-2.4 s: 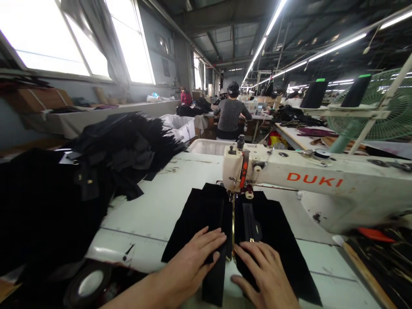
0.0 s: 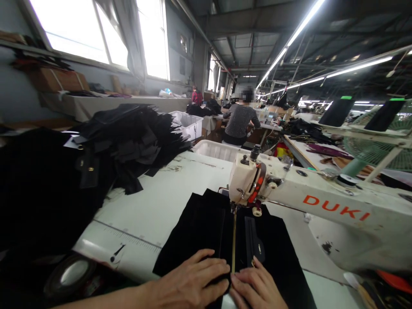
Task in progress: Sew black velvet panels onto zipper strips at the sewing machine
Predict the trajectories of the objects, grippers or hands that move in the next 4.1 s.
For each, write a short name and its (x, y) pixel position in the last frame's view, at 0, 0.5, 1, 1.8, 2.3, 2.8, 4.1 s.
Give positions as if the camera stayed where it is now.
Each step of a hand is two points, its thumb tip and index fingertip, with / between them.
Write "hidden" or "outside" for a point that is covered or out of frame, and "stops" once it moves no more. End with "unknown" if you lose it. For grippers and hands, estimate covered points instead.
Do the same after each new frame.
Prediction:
black velvet panel pair joined by a zipper: (234, 245) (233, 229) (231, 216) (225, 205) (225, 203) (224, 201) (225, 199)

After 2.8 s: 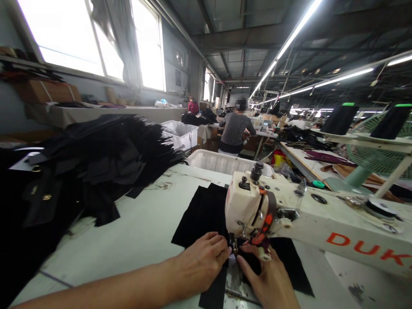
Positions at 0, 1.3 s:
right hand: (244, 252)/(243, 246) (248, 260)/(234, 247)

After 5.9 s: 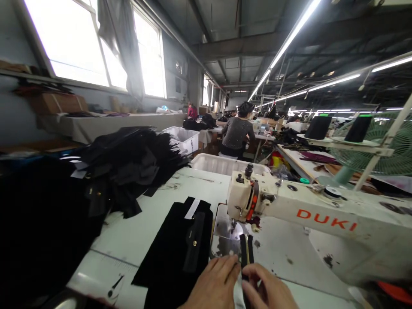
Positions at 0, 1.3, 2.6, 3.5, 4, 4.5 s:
black velvet panel with white label: (177, 251) (199, 248) (201, 243) (204, 238) (203, 241) (199, 248)
black zipper strip with gold teeth: (247, 262) (237, 257) (235, 256) (234, 250) (235, 257) (224, 289)
left hand: (227, 285)/(241, 265) (223, 284)/(234, 249) (222, 278)/(235, 241) (224, 269)/(235, 235) (229, 265)/(236, 234) (208, 272)/(215, 277)
right hand: (248, 272)/(241, 267) (241, 264)/(233, 254) (241, 260)/(232, 250) (239, 253)/(231, 242) (246, 255)/(232, 243) outside/(228, 291)

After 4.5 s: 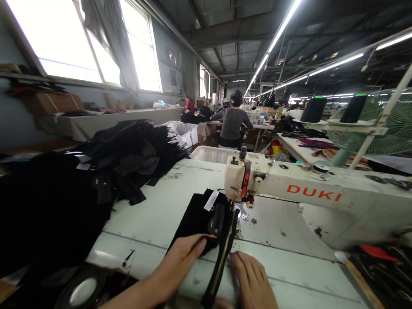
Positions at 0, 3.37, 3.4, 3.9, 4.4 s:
black velvet panel with white label: (201, 225) (204, 212) (203, 213) (204, 217) (203, 218)
black zipper strip with gold teeth: (223, 255) (235, 225) (235, 226) (234, 234) (234, 238)
left hand: (208, 242)/(216, 247) (231, 248)/(239, 242) (231, 248)/(239, 242) (228, 270)/(242, 246) (238, 277)/(242, 250)
right hand: (219, 295)/(228, 258) (247, 224)/(245, 214) (245, 224)/(244, 215) (241, 220)/(240, 222) (243, 211)/(241, 211)

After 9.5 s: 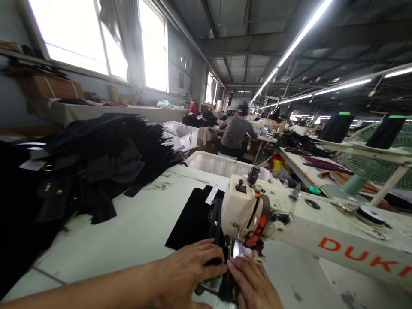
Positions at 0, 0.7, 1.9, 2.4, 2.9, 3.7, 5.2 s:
black velvet panel with white label: (195, 223) (198, 216) hidden hidden hidden outside (274, 298)
black zipper strip with gold teeth: (227, 253) (228, 247) hidden hidden hidden outside (227, 295)
plain black velvet panel: hidden hidden (58, 138) (70, 170) (87, 214) outside (183, 282)
left hand: outside/(234, 271) (218, 308)/(237, 256) (107, 149)/(109, 138) unknown
right hand: (251, 284)/(226, 263) (246, 276)/(228, 250) unknown

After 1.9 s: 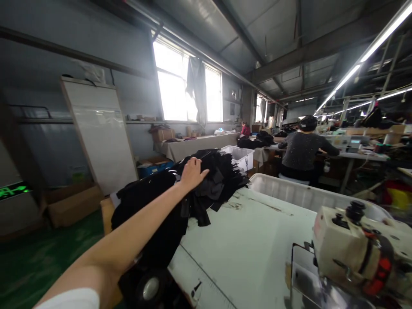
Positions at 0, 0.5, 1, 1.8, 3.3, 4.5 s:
plain black velvet panel: (193, 170) (202, 189) (215, 216) outside (281, 302) (281, 294)

